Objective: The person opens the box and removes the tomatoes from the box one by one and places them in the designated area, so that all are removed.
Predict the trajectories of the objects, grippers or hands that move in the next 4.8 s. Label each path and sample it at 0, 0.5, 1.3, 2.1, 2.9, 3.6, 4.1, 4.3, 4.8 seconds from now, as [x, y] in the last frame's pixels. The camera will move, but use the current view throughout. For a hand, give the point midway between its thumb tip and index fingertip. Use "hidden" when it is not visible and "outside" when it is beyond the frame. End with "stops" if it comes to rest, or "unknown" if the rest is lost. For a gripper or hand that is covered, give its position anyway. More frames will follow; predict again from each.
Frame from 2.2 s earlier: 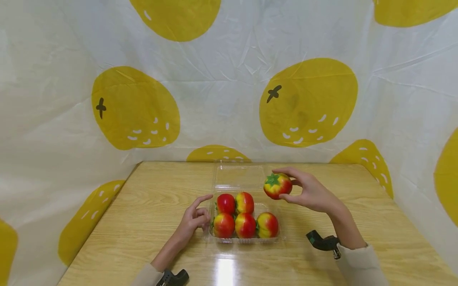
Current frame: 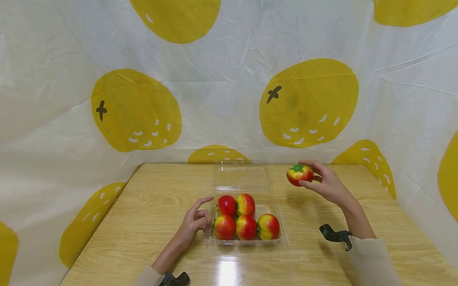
red and yellow tomato: [300, 175] [301, 176] [301, 180] [298, 185] stops
right hand: [305, 173] [306, 174] [306, 177] [304, 181] [303, 184] [302, 184] [302, 184] [302, 184] [306, 181]

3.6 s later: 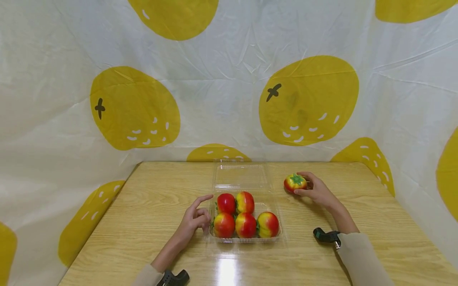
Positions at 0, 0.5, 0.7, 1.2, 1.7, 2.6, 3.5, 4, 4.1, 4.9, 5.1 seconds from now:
right hand: [301, 182] [301, 182] [302, 182] [305, 179] [308, 175] [293, 175] [274, 194] [266, 211] [265, 214] [267, 226] [267, 227]

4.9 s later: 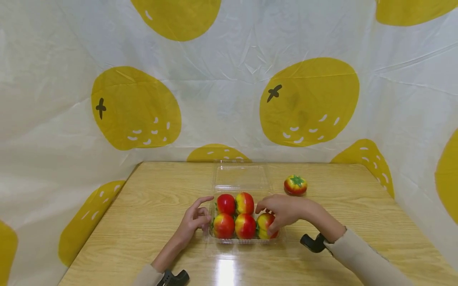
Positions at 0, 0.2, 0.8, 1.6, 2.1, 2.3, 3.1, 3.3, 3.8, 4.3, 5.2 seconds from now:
yellow-topped red tomato: [267, 226] [268, 226] [267, 225] [269, 217] [271, 210] [273, 207] [278, 198] [279, 195] [283, 190] [290, 187] [300, 180]
right hand: [267, 227] [267, 228] [267, 228] [269, 220] [272, 212] [273, 209] [281, 199] [283, 197] [286, 192] [294, 187] [305, 180]

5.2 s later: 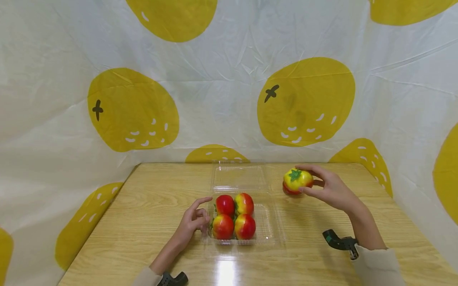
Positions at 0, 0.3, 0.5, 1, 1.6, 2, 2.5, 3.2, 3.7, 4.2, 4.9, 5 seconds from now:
yellow-topped red tomato: [298, 180] [300, 178] [302, 178] [306, 176] [311, 174] [314, 173] [316, 172] [318, 174] [320, 176] [320, 178] [318, 182] [317, 183]
right hand: [303, 180] [305, 178] [307, 177] [310, 175] [316, 174] [319, 172] [322, 171] [325, 172] [326, 174] [326, 176] [324, 179] [324, 180]

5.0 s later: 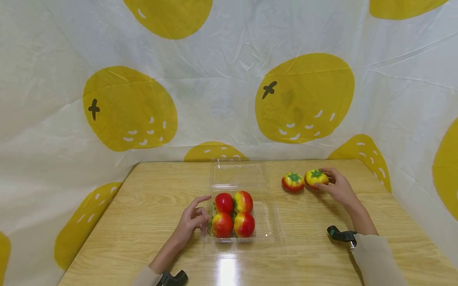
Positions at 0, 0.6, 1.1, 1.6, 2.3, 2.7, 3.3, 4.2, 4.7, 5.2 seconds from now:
right hand: [323, 177] [322, 178] [321, 178] [322, 179] [321, 179] [321, 180] [322, 180] [326, 173] [325, 166] [314, 163]

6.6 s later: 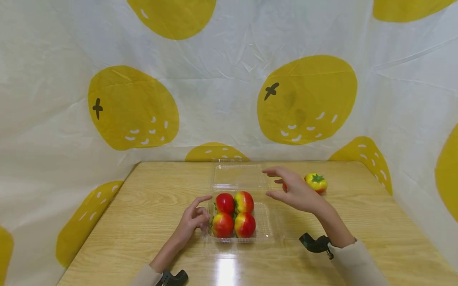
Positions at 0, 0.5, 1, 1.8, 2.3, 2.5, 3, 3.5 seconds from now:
right hand: [269, 184] [258, 187] [251, 193] [247, 201] stops

